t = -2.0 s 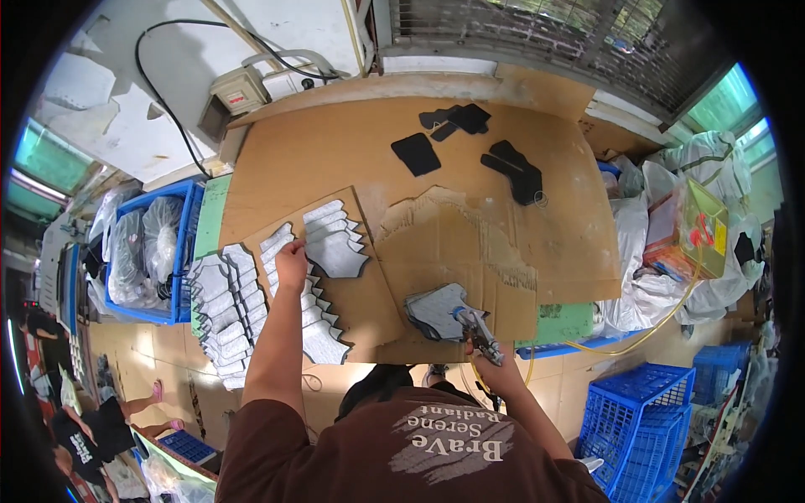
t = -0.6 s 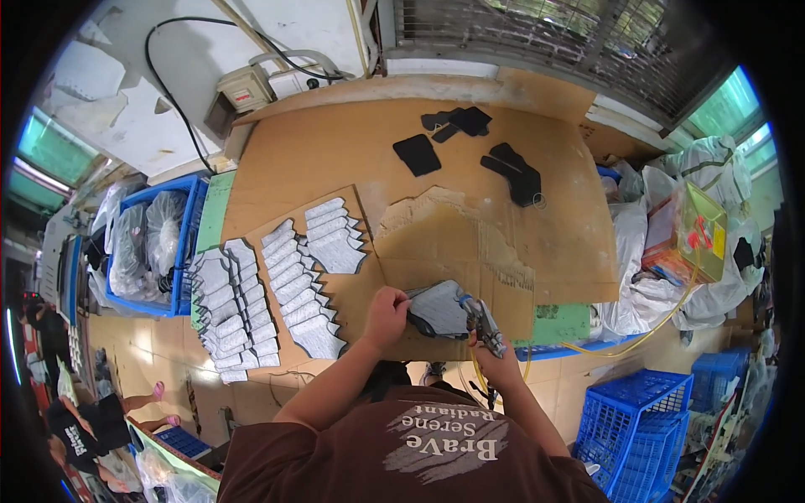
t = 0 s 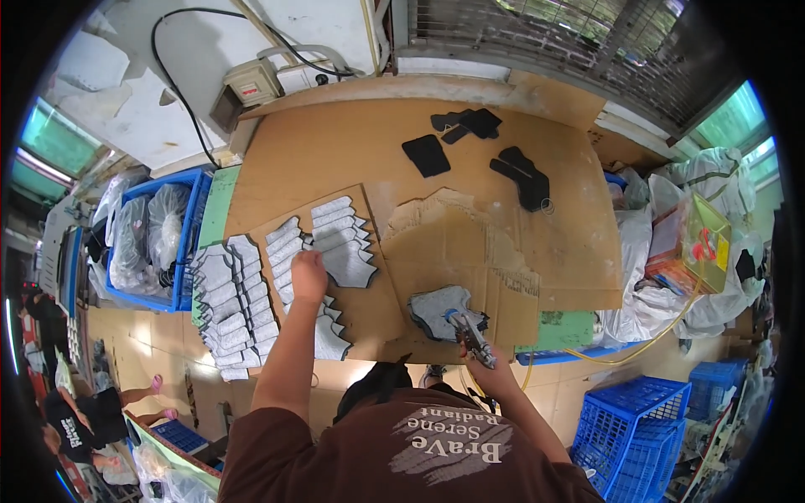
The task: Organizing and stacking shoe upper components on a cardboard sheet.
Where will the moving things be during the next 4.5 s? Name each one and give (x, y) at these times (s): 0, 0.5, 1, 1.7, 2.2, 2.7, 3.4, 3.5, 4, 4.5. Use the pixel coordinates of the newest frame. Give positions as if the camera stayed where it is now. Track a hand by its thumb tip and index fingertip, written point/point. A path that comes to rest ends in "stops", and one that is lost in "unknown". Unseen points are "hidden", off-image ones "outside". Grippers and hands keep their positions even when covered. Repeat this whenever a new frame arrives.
metal spray gun: (472, 338) (458, 335) (482, 331) (474, 335) (454, 333) (472, 331) (477, 336) (471, 336) (462, 333) (458, 334)
gray shoe upper piece: (440, 309) (445, 309) (443, 311) (351, 278) (351, 275) (351, 275) (351, 275) (351, 275) hidden hidden
gray shoe upper piece: hidden hidden hidden (439, 310) (444, 308) (439, 310) (352, 286) stops
left hand: (322, 260)/(322, 259) (416, 312)/(412, 294) (415, 309)/(409, 294) (327, 271)/(323, 266) (409, 304)/(410, 294) (406, 300)/(409, 294) (319, 284)/(318, 279) (321, 282)/(319, 274) (412, 309)/(413, 300) (410, 306)/(412, 302)
right hand: (468, 360)/(465, 351) (456, 356)/(453, 348) (474, 352)/(471, 345) (467, 359)/(465, 350) (451, 354)/(450, 348) (467, 352)/(463, 345) (471, 358)/(469, 351) (466, 360)/(464, 352) (459, 356)/(456, 349) (455, 356)/(453, 348)

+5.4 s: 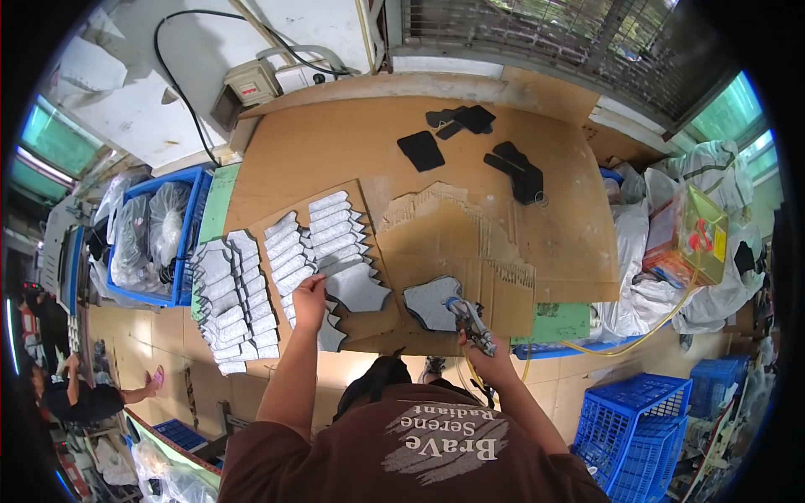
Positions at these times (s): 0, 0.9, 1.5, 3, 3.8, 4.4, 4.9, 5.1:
metal spray gun: (473, 327) (461, 324) (479, 325) (480, 321) (453, 327) (469, 320) (481, 320) (480, 321)
gray shoe upper piece: (433, 303) (433, 301) (393, 290) (345, 291) hidden hidden hidden hidden
gray shoe upper piece: hidden hidden (442, 307) (417, 296) (352, 309) stops
gray shoe upper piece: hidden hidden hidden (448, 311) (436, 299) stops
left hand: (323, 283)/(327, 281) (403, 299)/(401, 290) (357, 290)/(358, 288) (378, 295)/(379, 291) (403, 302)/(400, 289) (404, 303)/(403, 291) (408, 303)/(403, 294) (406, 303)/(401, 297)

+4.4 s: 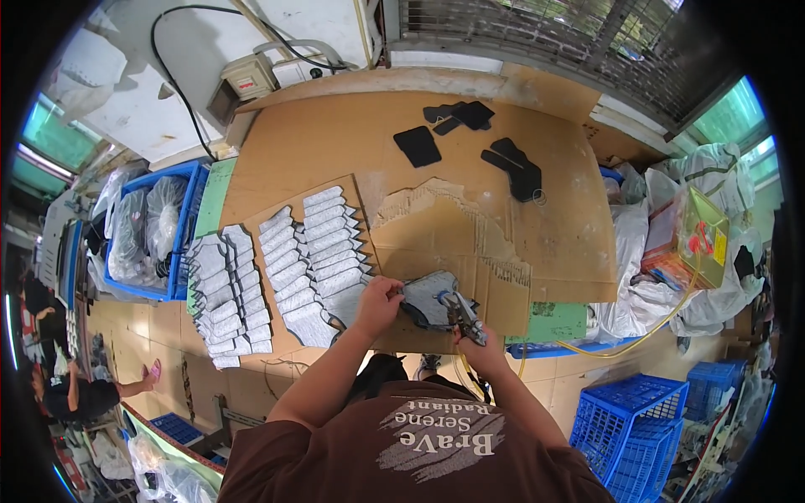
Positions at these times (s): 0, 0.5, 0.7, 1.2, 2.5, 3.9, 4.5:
gray shoe upper piece: (429, 296) (431, 297) (432, 300) (313, 229) (297, 220) (297, 220) hidden
gray shoe upper piece: hidden hidden hidden (431, 300) (434, 298) (308, 240) (301, 232)
left hand: (399, 299)/(399, 287) (403, 299)/(399, 291) (401, 299)/(396, 294) (282, 229)/(282, 226) (407, 303)/(399, 292) (280, 238)/(280, 236) (402, 290)/(402, 277)

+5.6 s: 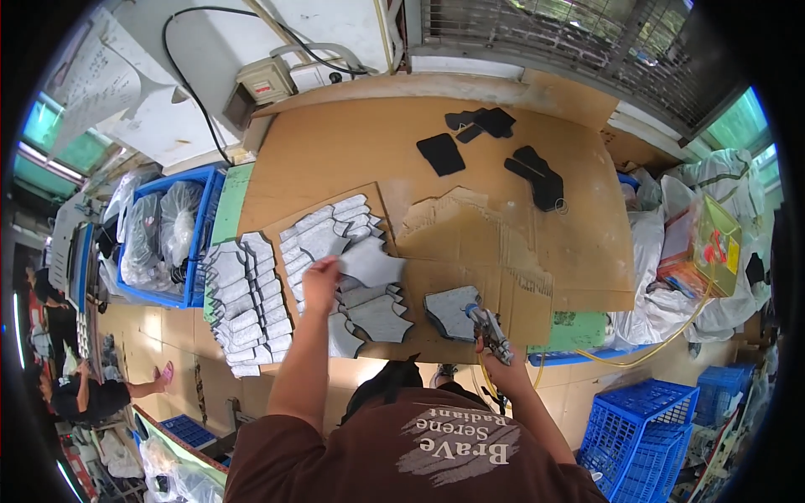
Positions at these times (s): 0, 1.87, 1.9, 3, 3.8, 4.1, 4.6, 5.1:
metal spray gun: (491, 334) (490, 333) (490, 333) (487, 331) (476, 336) (471, 335) (474, 333) (492, 331)
gray shoe upper piece: (370, 263) (318, 249) (318, 249) hidden hidden hidden hidden hidden
gray shoe upper piece: (452, 311) (346, 270) (339, 269) (322, 264) hidden hidden hidden hidden
gray shoe upper piece: hidden (450, 311) (450, 311) (450, 310) (327, 279) stops
left hand: (335, 265)/(337, 261) (314, 269)/(313, 267) (307, 268)/(307, 266) (418, 303)/(424, 293) (296, 280)/(296, 272) (392, 296)/(393, 288) (418, 300)/(422, 293) (417, 298)/(417, 293)
right hand: (484, 359)/(480, 350) (484, 358)/(481, 350) (483, 358)/(480, 351) (480, 352)/(477, 347) (475, 361)/(471, 351) (468, 358)/(464, 349) (470, 353)/(467, 347) (485, 352)/(483, 346)

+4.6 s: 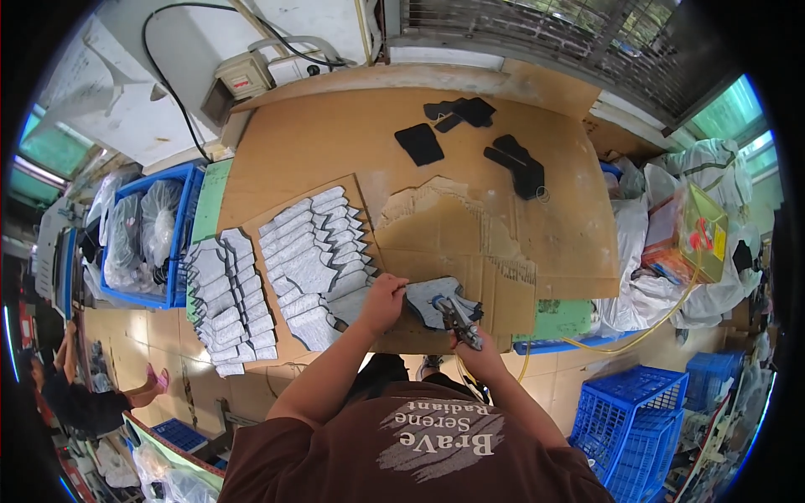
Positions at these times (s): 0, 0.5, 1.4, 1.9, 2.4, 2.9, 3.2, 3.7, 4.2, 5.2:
metal spray gun: (459, 323) (477, 321) (453, 325) (467, 321) (473, 323) (457, 326) (452, 325) (465, 321) (479, 320) (457, 325)
gray shoe upper piece: (434, 301) (433, 302) (316, 285) (316, 285) (316, 285) hidden hidden hidden hidden hidden
gray shoe upper piece: hidden hidden (434, 299) (433, 301) (404, 295) (323, 296) (323, 296) (323, 296) (323, 296) hidden
gray shoe upper piece: hidden hidden hidden hidden (438, 303) (438, 303) (435, 300) (432, 301) (411, 298) (321, 311)
left hand: (401, 292)/(405, 284) (400, 290)/(401, 284) (402, 290)/(405, 283) (402, 288)/(407, 282) (369, 288)/(374, 282) (321, 288)/(324, 280) (400, 292)/(402, 286) (402, 291)/(403, 286) (373, 292)/(376, 288) (404, 302)/(399, 298)
right hand: (455, 344)/(452, 338) (471, 343)/(469, 336) (451, 347)/(447, 338) (461, 342)/(459, 337) (468, 347)/(465, 339) (457, 349)/(453, 341) (451, 347)/(448, 341) (461, 343)/(458, 337) (470, 342)/(468, 336) (454, 346)/(451, 340)

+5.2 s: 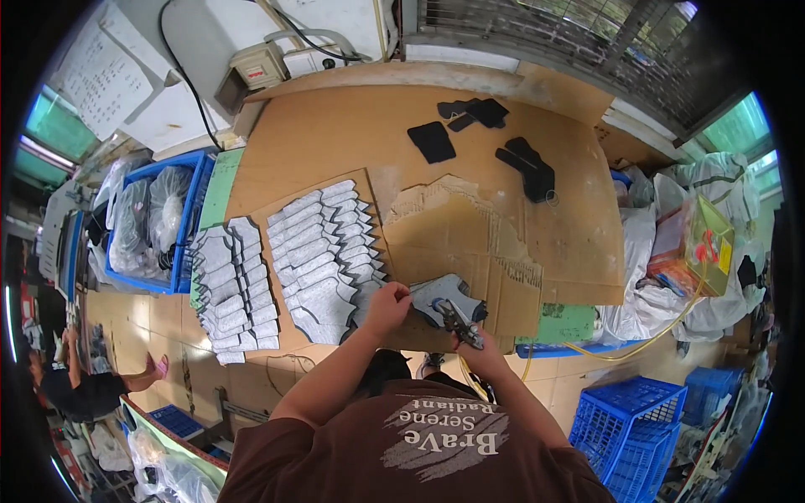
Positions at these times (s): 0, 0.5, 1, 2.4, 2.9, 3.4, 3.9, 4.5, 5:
metal spray gun: (460, 324) (479, 316) (467, 322) (484, 318) (457, 329) (452, 323) (480, 317) (464, 326) (454, 324)
gray shoe upper piece: (440, 297) (434, 300) (331, 318) (331, 308) stops
gray shoe upper piece: hidden hidden (436, 298) (374, 248) (331, 216) (331, 216) (331, 216) hidden hidden
gray shoe upper piece: hidden hidden hidden (439, 301) (439, 301) (440, 296) (437, 297) (336, 227) (335, 229)
left hand: (408, 299)/(404, 294) (398, 300)/(396, 294) (313, 305)/(312, 296) (337, 245)/(336, 246) (376, 268)/(378, 263) (405, 294)/(402, 292) (405, 293)/(402, 290) (301, 224)/(301, 223) (409, 294)/(407, 285)
right hand: (456, 345)/(453, 338) (472, 339)/(470, 333) (465, 346)/(461, 338) (474, 343)/(472, 334) (456, 352)/(453, 342) (448, 342)/(447, 337) (469, 337)/(469, 334) (460, 351)/(457, 340) (450, 345)/(448, 339)

